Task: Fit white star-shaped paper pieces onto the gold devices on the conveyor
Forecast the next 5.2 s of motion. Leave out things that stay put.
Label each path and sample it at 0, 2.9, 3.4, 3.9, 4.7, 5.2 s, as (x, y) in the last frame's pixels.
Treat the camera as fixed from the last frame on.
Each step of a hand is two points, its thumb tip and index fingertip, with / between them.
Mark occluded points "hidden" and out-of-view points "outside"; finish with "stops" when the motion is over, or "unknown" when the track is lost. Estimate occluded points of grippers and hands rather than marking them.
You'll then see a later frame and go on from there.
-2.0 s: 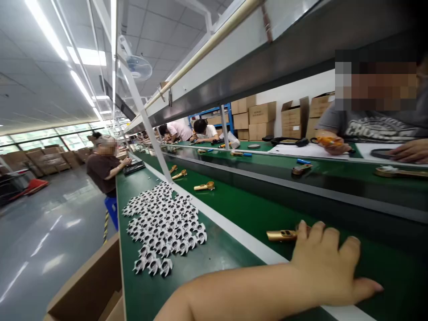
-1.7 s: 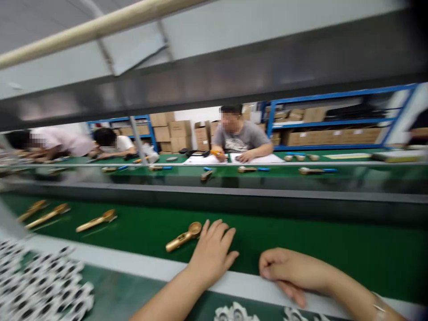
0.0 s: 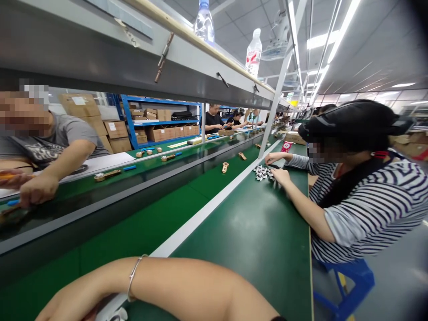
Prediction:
gold handheld fan housing: (225, 167) (204, 179) (153, 193) hidden hidden hidden

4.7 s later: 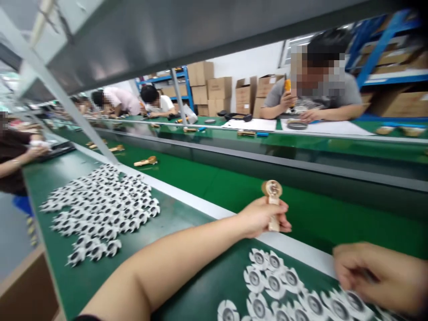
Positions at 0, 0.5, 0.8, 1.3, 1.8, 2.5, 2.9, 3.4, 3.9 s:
gold handheld fan housing: (273, 201) (275, 197) (295, 202) (310, 216) (315, 223) (275, 195) (262, 186) (247, 188) (247, 188)
gold handheld fan housing: hidden hidden hidden hidden hidden hidden hidden outside (296, 194)
white star-shaped piece: (354, 301) (321, 251) (319, 227) (315, 228) (322, 234) hidden hidden hidden (251, 184)
left hand: (288, 208)/(283, 207) (289, 214)/(285, 212) (296, 220)/(293, 218) (293, 229)/(293, 231) (282, 230)/(285, 227) (265, 200)/(254, 197) (253, 190)/(246, 178) (272, 203)/(274, 189) (299, 206)/(296, 208)

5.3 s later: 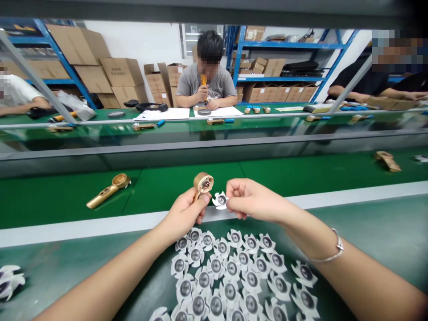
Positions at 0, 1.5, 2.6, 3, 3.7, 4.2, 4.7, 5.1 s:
gold handheld fan housing: (203, 186) (212, 196) (181, 179) (139, 194) stops
gold handheld fan housing: (387, 160) (387, 160) (387, 160) (387, 160) (281, 157) (153, 208) (154, 203) (165, 198)
white star-shaped piece: (221, 201) (227, 203) (187, 182) (175, 184) (129, 191) stops
left hand: (209, 195)/(207, 200) (200, 205)/(203, 197) (181, 185)/(175, 171) (190, 189)/(190, 169) (196, 198)/(201, 184) (208, 191)/(209, 196) (196, 184)/(198, 189) (198, 186)/(200, 191)
right hand: (230, 206)/(230, 203) (229, 197)/(225, 186) (254, 171)/(255, 165) (311, 170)/(337, 164) (273, 166)/(275, 166) (210, 221)/(207, 235) (248, 231)/(239, 241) (244, 229)/(235, 241)

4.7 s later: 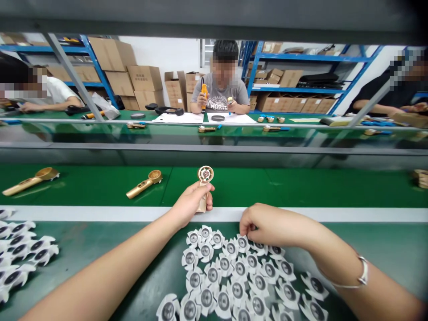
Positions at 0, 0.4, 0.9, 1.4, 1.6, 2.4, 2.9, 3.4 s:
gold handheld fan housing: (205, 185) (208, 184) (208, 187) (219, 192) (222, 196) (225, 198) (221, 200) (202, 181)
white star-shaped piece: (242, 243) (242, 243) (242, 243) (233, 200) (228, 203) (231, 207) (226, 205) (198, 182)
left hand: (211, 185)/(212, 190) (212, 186)/(213, 192) (215, 188)/(214, 195) (222, 201)/(218, 206) (221, 204)/(219, 207) (212, 207)/(215, 204) (215, 205)/(209, 206) (195, 190)/(188, 188)
right hand: (258, 236)/(249, 245) (254, 233)/(244, 244) (250, 232)/(247, 241) (239, 198)/(238, 191) (236, 200)/(237, 189) (237, 201)/(237, 184) (233, 202)/(229, 198) (282, 180)/(280, 178)

